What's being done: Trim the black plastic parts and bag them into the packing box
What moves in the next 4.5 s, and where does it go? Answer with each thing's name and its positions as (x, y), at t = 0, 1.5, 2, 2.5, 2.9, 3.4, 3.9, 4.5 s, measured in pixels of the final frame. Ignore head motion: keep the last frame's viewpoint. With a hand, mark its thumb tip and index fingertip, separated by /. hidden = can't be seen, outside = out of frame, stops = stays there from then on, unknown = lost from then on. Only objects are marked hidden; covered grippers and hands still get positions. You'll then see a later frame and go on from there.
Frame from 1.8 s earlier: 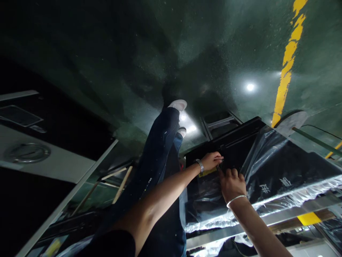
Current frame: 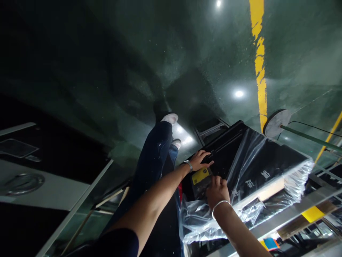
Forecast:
left hand: (209, 166)/(210, 154) outside unknown
right hand: (212, 189)/(212, 188) outside outside unknown

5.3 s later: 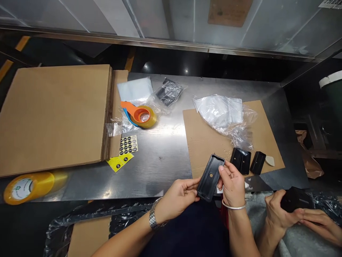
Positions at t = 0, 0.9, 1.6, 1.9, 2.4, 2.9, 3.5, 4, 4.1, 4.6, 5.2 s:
black plastic shell: (211, 178) (207, 183) (194, 198) (192, 199) (193, 186) (191, 186) (197, 176) (202, 182) stops
left hand: (203, 193)/(210, 177) (197, 181)/(203, 178) (195, 183)/(202, 193) (193, 183)/(199, 194) (189, 179)/(200, 175) (187, 176)/(198, 171) (193, 182)/(197, 167) (194, 196)/(199, 169) (195, 199)/(201, 171) (197, 199)/(203, 174) (199, 197)/(203, 178)
right hand: (220, 166)/(221, 161) (217, 171)/(216, 163) (206, 176)/(203, 170) (205, 176)/(201, 171) (207, 175)/(204, 165) (207, 170)/(202, 165) (206, 168)/(202, 159) (209, 164)/(205, 165) (211, 164)/(206, 165) (211, 165)/(208, 164) (211, 169)/(209, 165)

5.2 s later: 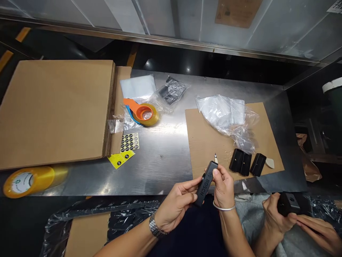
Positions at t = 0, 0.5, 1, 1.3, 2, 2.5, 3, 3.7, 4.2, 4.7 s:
black plastic shell: (206, 183) (206, 185) (205, 176) (199, 164) (204, 159) stops
black plastic shell: (236, 161) (236, 161) (236, 161) (236, 161) (222, 160) (210, 164) (209, 172) (211, 187) (209, 189) (211, 204)
left hand: (202, 196)/(206, 178) (201, 188)/(205, 179) (200, 199)/(203, 175) (198, 171)/(196, 161) (205, 165)/(203, 157) (201, 155)/(215, 160) (201, 160)/(216, 167) (206, 171)/(216, 177) (202, 172)/(213, 179) (203, 178)/(216, 188)
right hand: (214, 169)/(211, 165) (214, 171)/(211, 166) (211, 162)/(210, 162) (204, 155)/(207, 155) (223, 174)/(221, 173) (202, 186)/(203, 181) (225, 175)/(225, 165) (219, 164)/(214, 162) (218, 173)/(216, 163) (222, 179)/(216, 172)

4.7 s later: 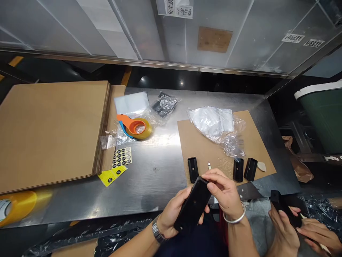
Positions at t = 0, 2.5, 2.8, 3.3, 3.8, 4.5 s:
black plastic shell: (193, 169) (187, 165) (186, 166) (187, 167) (185, 170) (185, 170)
black plastic shell: (193, 206) (203, 175) (200, 173) stops
black plastic shell: (238, 169) (238, 169) (238, 168) (238, 167) (213, 175) (199, 182)
left hand: (193, 186)/(205, 195) (192, 169)/(183, 158) (190, 169)/(181, 160) (193, 173)/(190, 161) (209, 177)/(209, 163) (190, 170)/(207, 178)
right hand: (208, 184)/(202, 178) (202, 167)/(205, 162) unknown

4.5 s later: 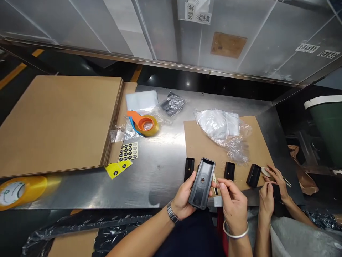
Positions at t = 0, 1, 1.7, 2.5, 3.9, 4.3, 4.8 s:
black plastic shell: (202, 183) (200, 182) (201, 183) (203, 191) (203, 202) (201, 203) (202, 209)
left hand: (196, 170)/(213, 181) (195, 171)/(206, 180) (198, 174)/(205, 182) (200, 178)/(210, 186) (205, 190)/(212, 200) (200, 186)/(213, 200) (204, 191)/(212, 207)
right hand: (221, 186)/(217, 181) (212, 189)/(209, 185) (199, 209)/(195, 212) (218, 185)/(222, 171) (221, 185)/(216, 184) (226, 185)/(221, 179) (218, 185)/(213, 182)

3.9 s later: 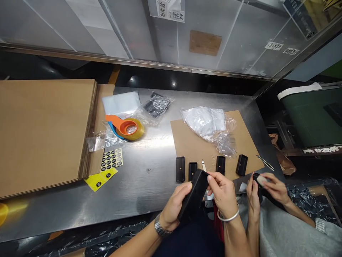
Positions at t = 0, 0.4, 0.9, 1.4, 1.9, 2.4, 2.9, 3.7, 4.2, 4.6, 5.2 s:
black plastic shell: (194, 196) (192, 197) (193, 202) (195, 197) (208, 190) (210, 191) (209, 191) (209, 194) (212, 195) stops
left hand: (193, 183)/(201, 191) (189, 180)/(202, 191) (193, 184)/(202, 198) (196, 185)/(202, 191) (205, 185)/(209, 176) (205, 203)/(208, 183) (201, 208)/(209, 187) (203, 209)/(210, 190) (208, 212)/(213, 191) (210, 210)/(214, 192) (212, 205)/(216, 192)
right hand: (209, 177)/(205, 176) (213, 176)/(208, 171) (206, 176)/(200, 174) (217, 176)/(211, 179) (216, 177)/(212, 172) (218, 176)/(213, 172) (216, 178)/(215, 172) (215, 179)/(215, 174) (218, 181)/(217, 176) (219, 183)/(218, 177) (220, 184)/(220, 177)

